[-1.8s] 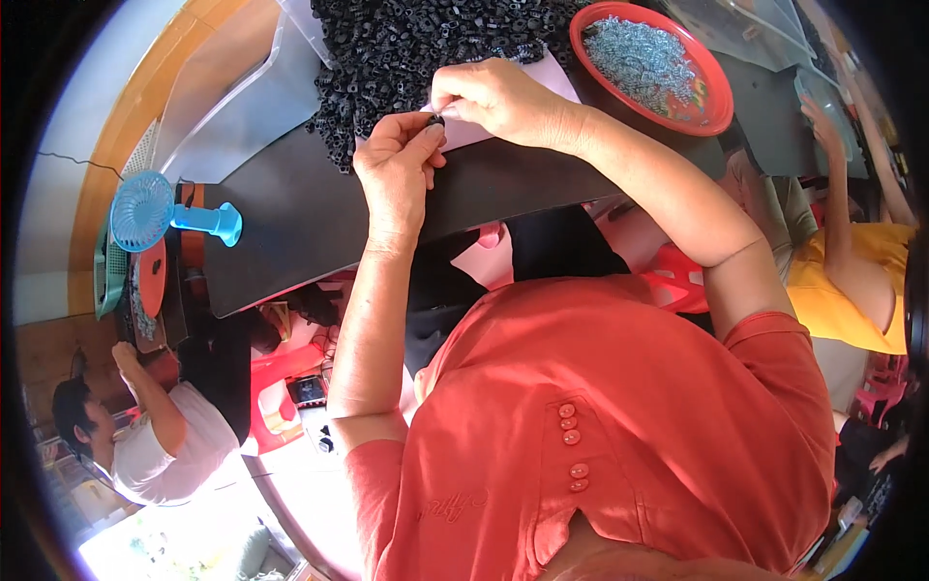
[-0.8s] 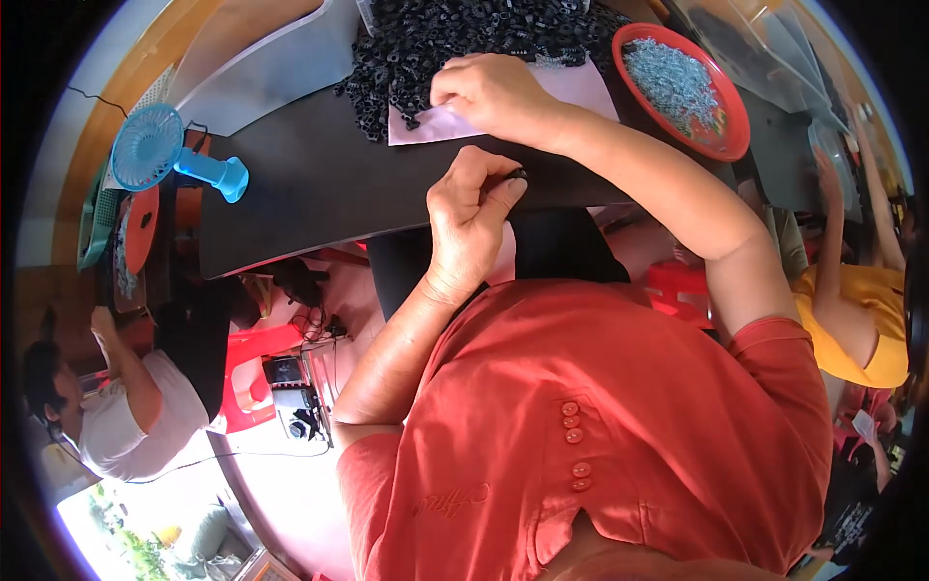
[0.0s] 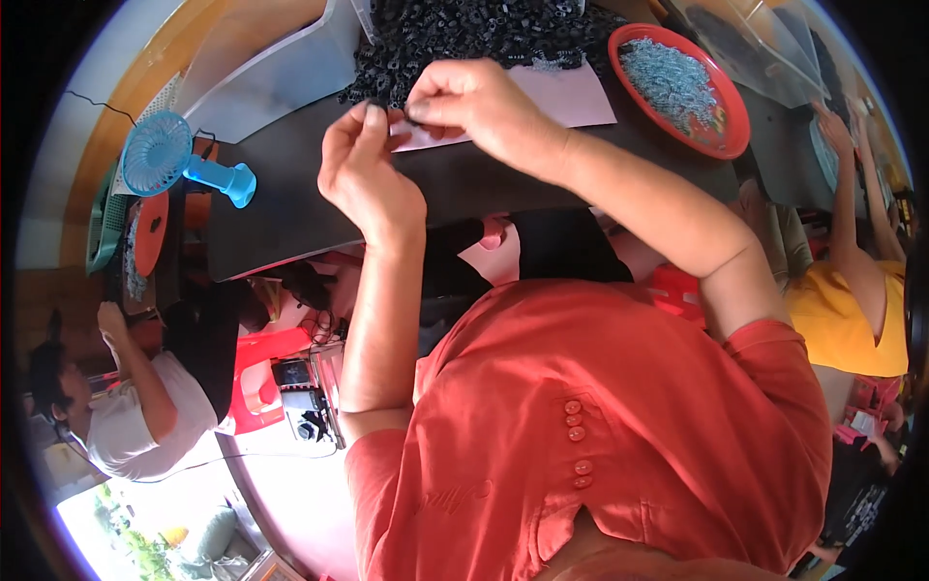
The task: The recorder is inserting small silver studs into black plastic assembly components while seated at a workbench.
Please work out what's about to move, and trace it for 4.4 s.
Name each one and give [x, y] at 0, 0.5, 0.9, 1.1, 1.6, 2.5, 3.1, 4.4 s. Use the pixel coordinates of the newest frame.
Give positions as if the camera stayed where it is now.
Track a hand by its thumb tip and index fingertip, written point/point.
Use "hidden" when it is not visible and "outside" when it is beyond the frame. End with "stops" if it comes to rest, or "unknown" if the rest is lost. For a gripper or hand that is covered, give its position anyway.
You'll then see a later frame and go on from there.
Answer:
small black plastic component: [454, 116] [415, 83] [433, 84] [455, 93] [461, 100] [466, 105] [463, 109] [449, 114]
left hand: [377, 110]/[378, 107] [405, 84]/[411, 82] [425, 89]/[426, 85] [447, 96]/[449, 91] [459, 100]/[460, 99] [464, 107]/[462, 104] [458, 115]/[456, 110] [435, 109]/[440, 110]
right hand: [416, 111]/[414, 117] [438, 142]/[435, 142] [452, 134]/[464, 132] [466, 74]/[468, 86] [466, 85]/[471, 84] [483, 98]/[476, 91] [469, 120]/[476, 105] [456, 123]/[456, 101]

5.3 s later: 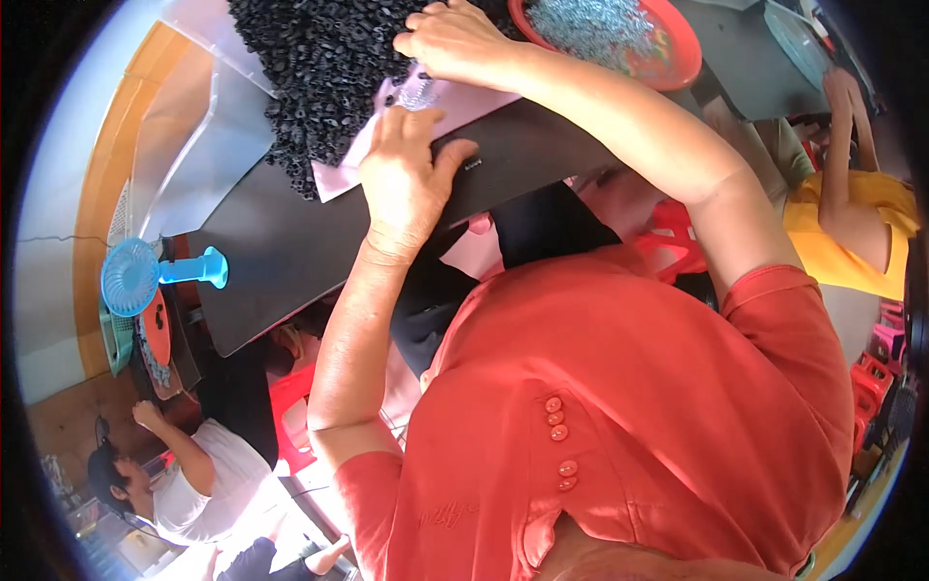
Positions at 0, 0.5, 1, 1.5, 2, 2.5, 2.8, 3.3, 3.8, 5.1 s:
left hand: [463, 147]/[440, 124] [474, 271]/[471, 265] [492, 254]/[488, 248] [487, 260]/[477, 249] [474, 254]/[471, 238] [480, 271]/[480, 259] [476, 277]/[477, 266] [467, 291]/[468, 283] [414, 255]/[413, 256] [356, 133]/[362, 144]
right hand: [415, 50]/[415, 47] [518, 80]/[521, 78] [543, 263]/[543, 259] unknown

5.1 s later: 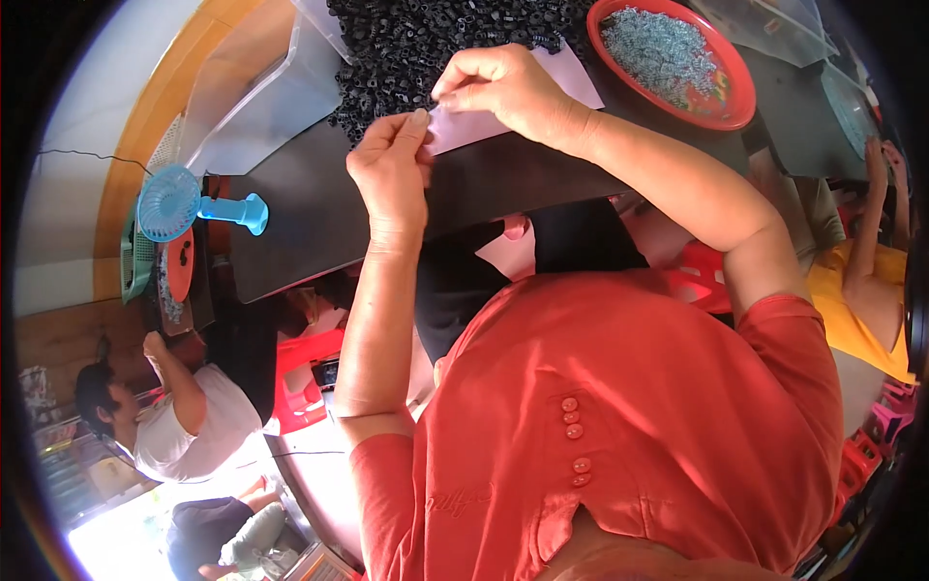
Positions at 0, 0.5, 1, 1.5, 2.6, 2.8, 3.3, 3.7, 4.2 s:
small black plastic component: hidden hidden hidden [449, 114] [434, 128] [443, 131] [432, 142] [423, 151] [431, 158]
small silver spring: [437, 107] [454, 89] [452, 88] [445, 101] [442, 111] [446, 119] hidden hidden hidden
left hand: [424, 114]/[426, 126] [416, 126]/[403, 121] [422, 116]/[414, 115] [454, 121]/[454, 114] [442, 131]/[437, 122] [453, 136]/[445, 131] [438, 145]/[436, 143] [427, 154]/[425, 151] [436, 163]/[431, 161]
right hand: [443, 100]/[442, 100] [457, 86]/[458, 87] [458, 89]/[458, 93] [453, 96]/[449, 97] [451, 107]/[451, 100] [454, 113]/[448, 107] [450, 152]/[429, 138] [487, 89]/[478, 88] [473, 85]/[475, 80]

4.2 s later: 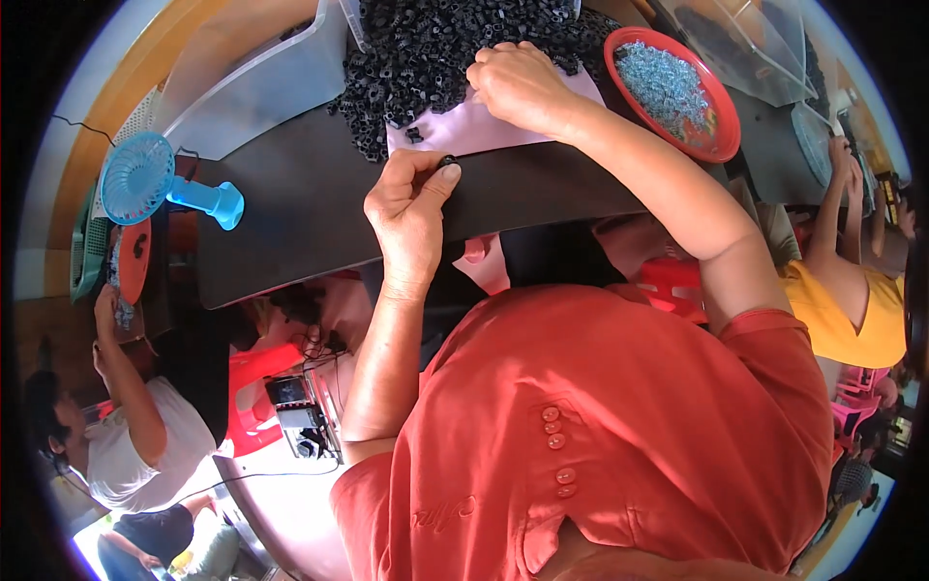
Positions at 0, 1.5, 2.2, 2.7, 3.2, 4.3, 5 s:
small black plastic component: [447, 161] [451, 115] [453, 119] [452, 121] [459, 122] [454, 121] [458, 114]
left hand: [452, 167]/[447, 164] [451, 119]/[451, 111] [453, 122]/[451, 119] [453, 124]/[449, 123] [456, 127]/[455, 125] [452, 129]/[449, 124] [458, 122]/[456, 116]
right hand: [485, 93]/[487, 89] [457, 96]/[452, 96] [457, 106]/[455, 111] [465, 110]/[463, 106] [470, 115]/[468, 106] [469, 107]/[468, 100] [467, 102]/[463, 95]

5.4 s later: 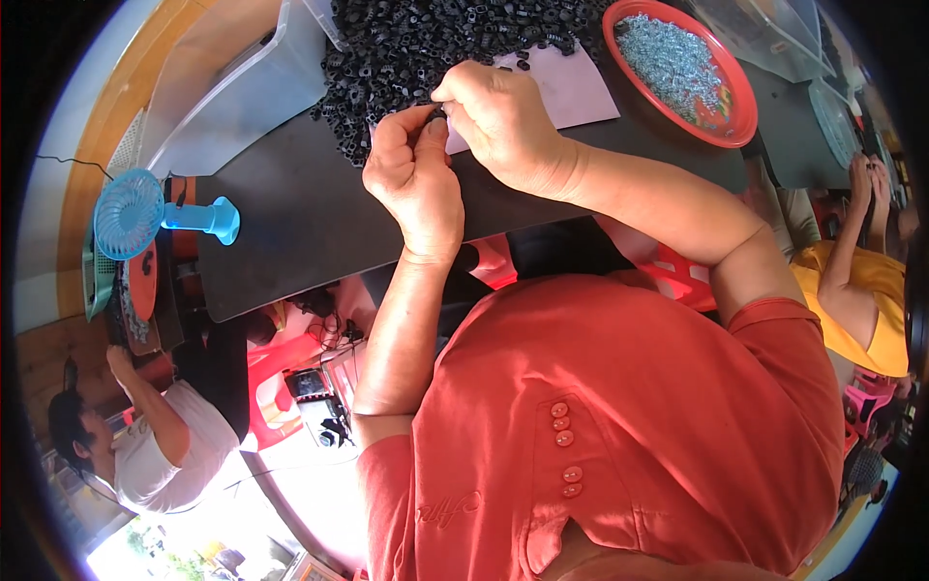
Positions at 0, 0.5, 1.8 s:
small black plastic component: [437, 115] [421, 102] hidden
left hand: [436, 123]/[435, 117] [413, 112]/[416, 104] [370, 133]/[360, 124]
right hand: [452, 100]/[445, 95] [438, 113]/[424, 86] [487, 106]/[491, 101]

